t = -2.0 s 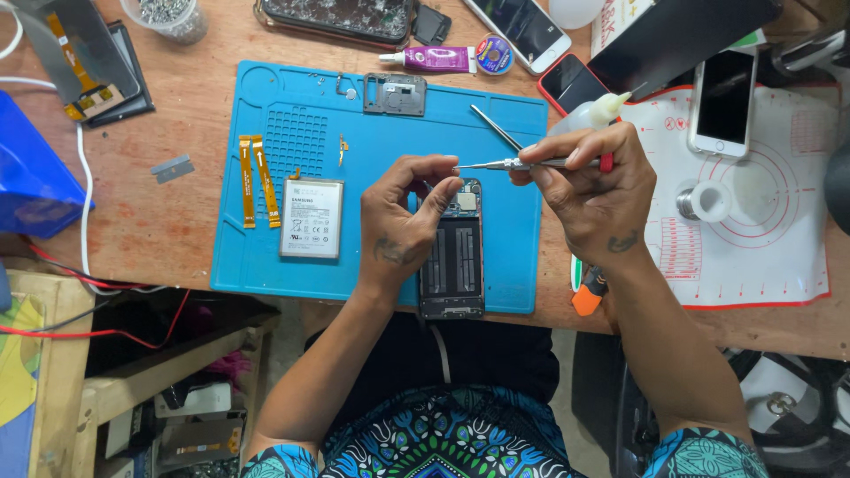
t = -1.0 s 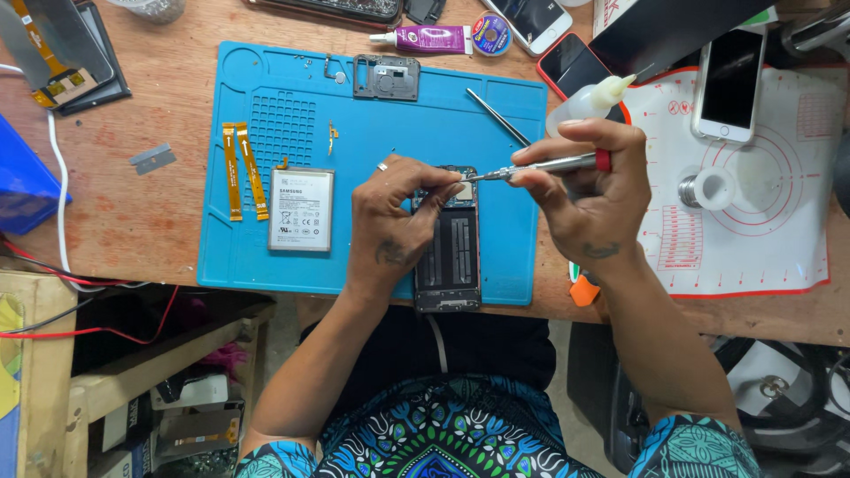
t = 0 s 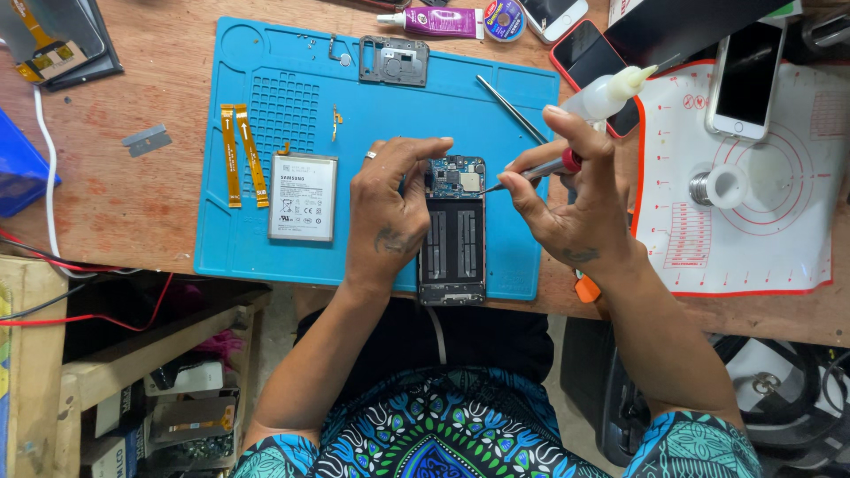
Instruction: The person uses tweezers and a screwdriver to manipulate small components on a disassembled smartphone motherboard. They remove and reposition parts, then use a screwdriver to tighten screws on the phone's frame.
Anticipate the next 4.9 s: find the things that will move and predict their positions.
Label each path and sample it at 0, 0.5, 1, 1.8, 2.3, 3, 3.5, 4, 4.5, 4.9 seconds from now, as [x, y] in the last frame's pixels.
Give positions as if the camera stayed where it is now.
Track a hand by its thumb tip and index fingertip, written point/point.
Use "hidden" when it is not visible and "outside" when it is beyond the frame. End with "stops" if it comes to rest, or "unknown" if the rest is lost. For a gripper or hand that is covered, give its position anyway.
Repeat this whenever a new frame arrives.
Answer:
silver screwdriver with red cap: [537, 173] [523, 177] [487, 175] [497, 182] [507, 185] [504, 176] [502, 181] [517, 176] [528, 166] [492, 218]
left hand: [425, 164]/[449, 141] [419, 161]/[443, 142] [415, 159]/[437, 137] [408, 153]/[428, 123] [407, 154]/[430, 127] [428, 165]/[442, 140] [429, 166]/[444, 143] [413, 161]/[438, 135] [409, 163]/[433, 140] [407, 168]/[431, 141]
right hand: [503, 179]/[550, 117] [495, 183]/[537, 124] [495, 184]/[513, 132] [494, 187]/[505, 145] [506, 194]/[509, 161] [514, 189]/[516, 151] [493, 193]/[502, 158] [504, 194]/[528, 142] [514, 176]/[518, 116] [503, 183]/[503, 126]

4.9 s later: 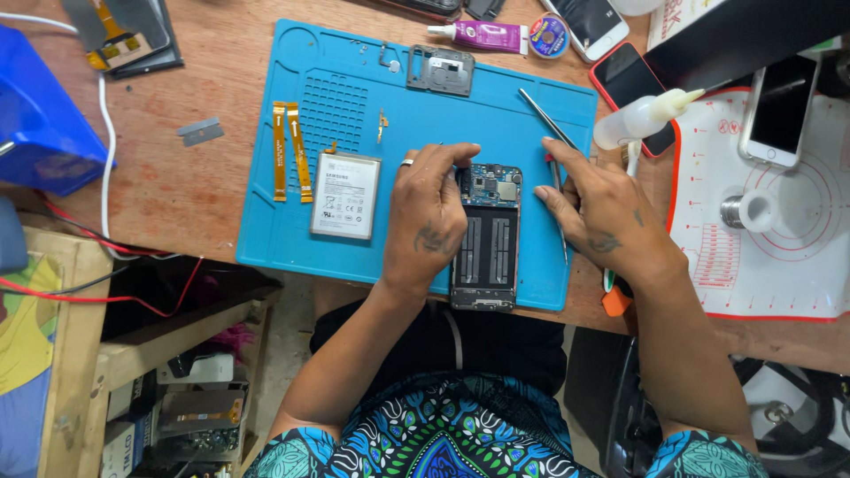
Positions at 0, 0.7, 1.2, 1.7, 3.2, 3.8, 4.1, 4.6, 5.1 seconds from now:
tiny gold flex cable: [381, 126] [381, 126] [381, 126] [381, 122] [466, 182] [461, 196] stops
left hand: [449, 173]/[475, 149] [424, 189]/[450, 174] [350, 182]/[356, 173] [351, 178]/[359, 169] [436, 171]/[445, 157] [458, 208]/[461, 194] [467, 223]/[460, 203] [458, 220]/[457, 197] [457, 218]/[453, 195]
right hand: [537, 195]/[542, 141] [517, 162]/[524, 142] [395, 84]/[390, 73] [386, 112]/[383, 100] [481, 178]/[475, 173] [483, 183]/[473, 185] [480, 184]/[473, 186] stops

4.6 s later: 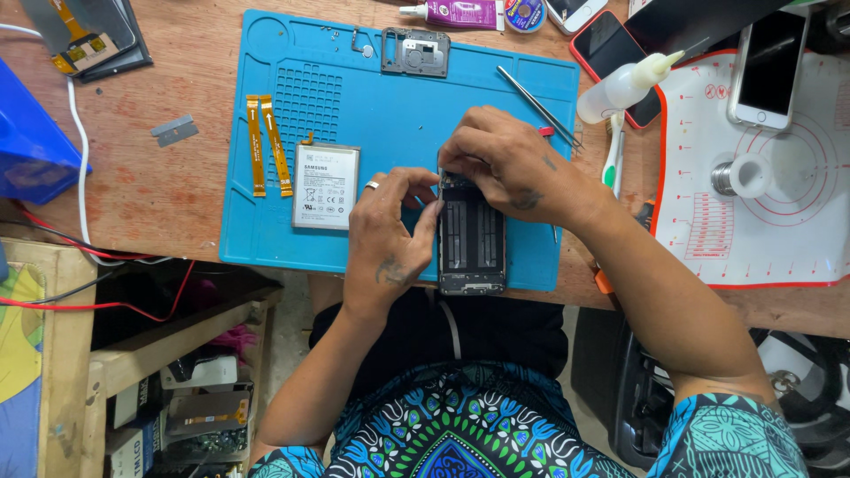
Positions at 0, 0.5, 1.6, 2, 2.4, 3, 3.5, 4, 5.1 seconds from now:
left hand: [438, 204]/[435, 181] [437, 203]/[431, 179] [441, 197]/[432, 192] [433, 196]/[427, 204] [433, 188]/[431, 191] [437, 191]/[431, 189] [419, 187]/[424, 172] [438, 201]/[437, 180] [431, 198]/[438, 180]
right hand: [452, 165]/[451, 167] [451, 167]/[452, 163] [455, 179]/[460, 177] [446, 193]/[453, 185] [449, 177]/[455, 173] [455, 175]/[455, 171] [454, 178]/[461, 179] [440, 168]/[445, 163] [438, 172]/[443, 164]

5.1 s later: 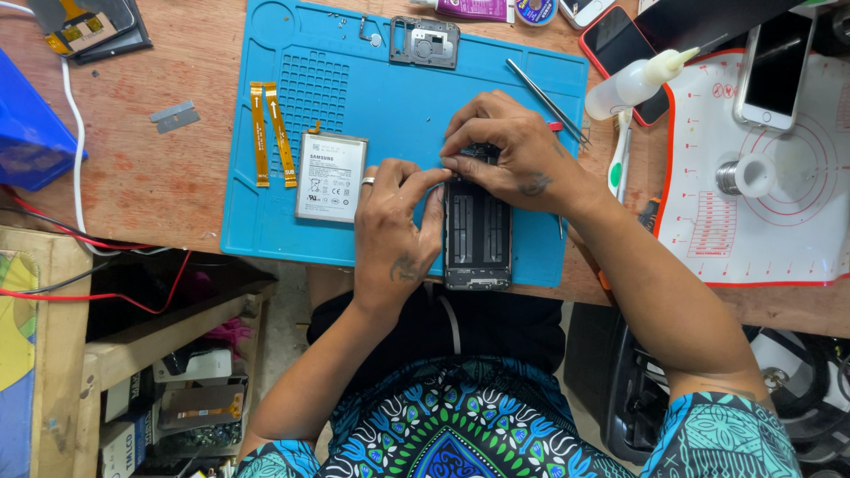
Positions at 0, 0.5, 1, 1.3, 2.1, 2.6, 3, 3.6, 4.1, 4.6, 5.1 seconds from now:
opened smartphone with exposed motherboard: [478, 216] [478, 216] [478, 216] [478, 216] [478, 216] [478, 216] [481, 213] [474, 213] [475, 213] [466, 198] [464, 169]
left hand: [439, 193]/[446, 175] [436, 201]/[450, 174] [430, 205]/[447, 181] [436, 191]/[450, 175] [428, 195]/[442, 178] [434, 191]/[442, 176] [455, 194]/[445, 173] [459, 226]/[436, 190] [457, 228]/[437, 193] [444, 222]/[457, 200] [472, 203]/[447, 166]
right hand: [446, 167]/[451, 159] [448, 165]/[450, 158] [449, 161]/[449, 157] [452, 160]/[450, 155] [484, 171]/[484, 128] [491, 202]/[489, 137] [486, 205]/[482, 134] [492, 188]/[504, 135] [493, 170]/[495, 125] [502, 137]/[493, 101] [487, 122]/[486, 111]

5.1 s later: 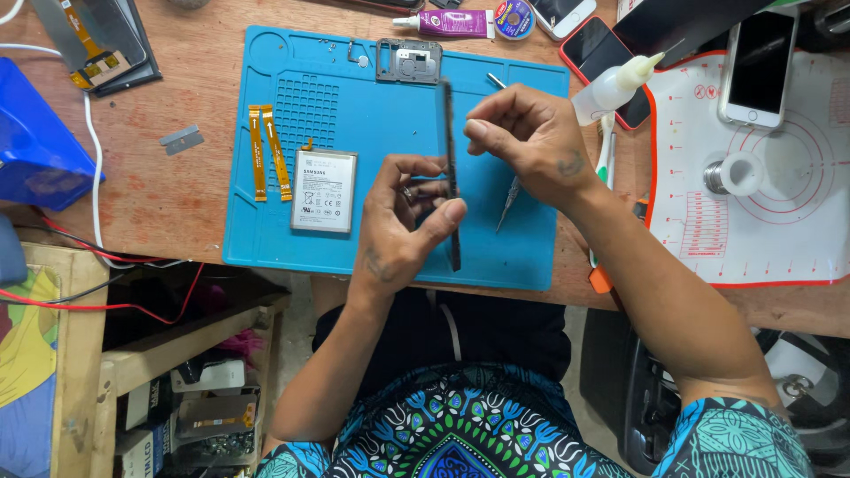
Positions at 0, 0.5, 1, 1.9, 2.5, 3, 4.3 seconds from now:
opened smartphone with exposed motherboard: [452, 177] [465, 167] [465, 175] [473, 180] [472, 180] [472, 180] [465, 173]
left hand: [458, 208]/[436, 174] [481, 201]/[452, 163] [482, 211]/[452, 171] [479, 213]/[460, 169] [479, 214]/[458, 167] [477, 210]/[463, 162] [475, 172]/[469, 137]
right hand: [473, 132]/[473, 121] [495, 152]/[488, 148] [491, 160]/[490, 159] [491, 159]/[493, 160] [489, 161]/[493, 162] [492, 159]/[489, 159] [480, 163]/[488, 167]

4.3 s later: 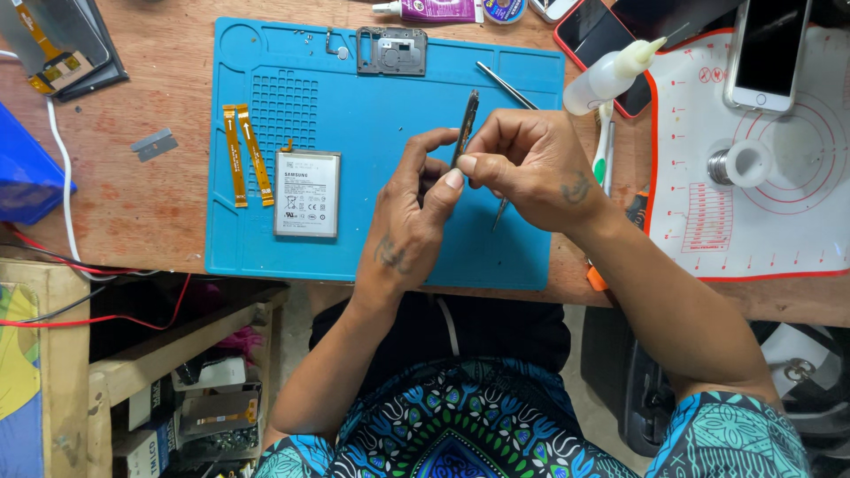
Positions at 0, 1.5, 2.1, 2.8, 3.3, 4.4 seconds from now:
left hand: [460, 174]/[454, 134] [470, 175]/[463, 139] [472, 171]/[469, 143] stops
right hand: [465, 163]/[474, 167] [482, 155]/[479, 98] [484, 145]/[482, 103] [489, 143]/[484, 105] [480, 147]/[480, 107] [483, 141]/[480, 113]

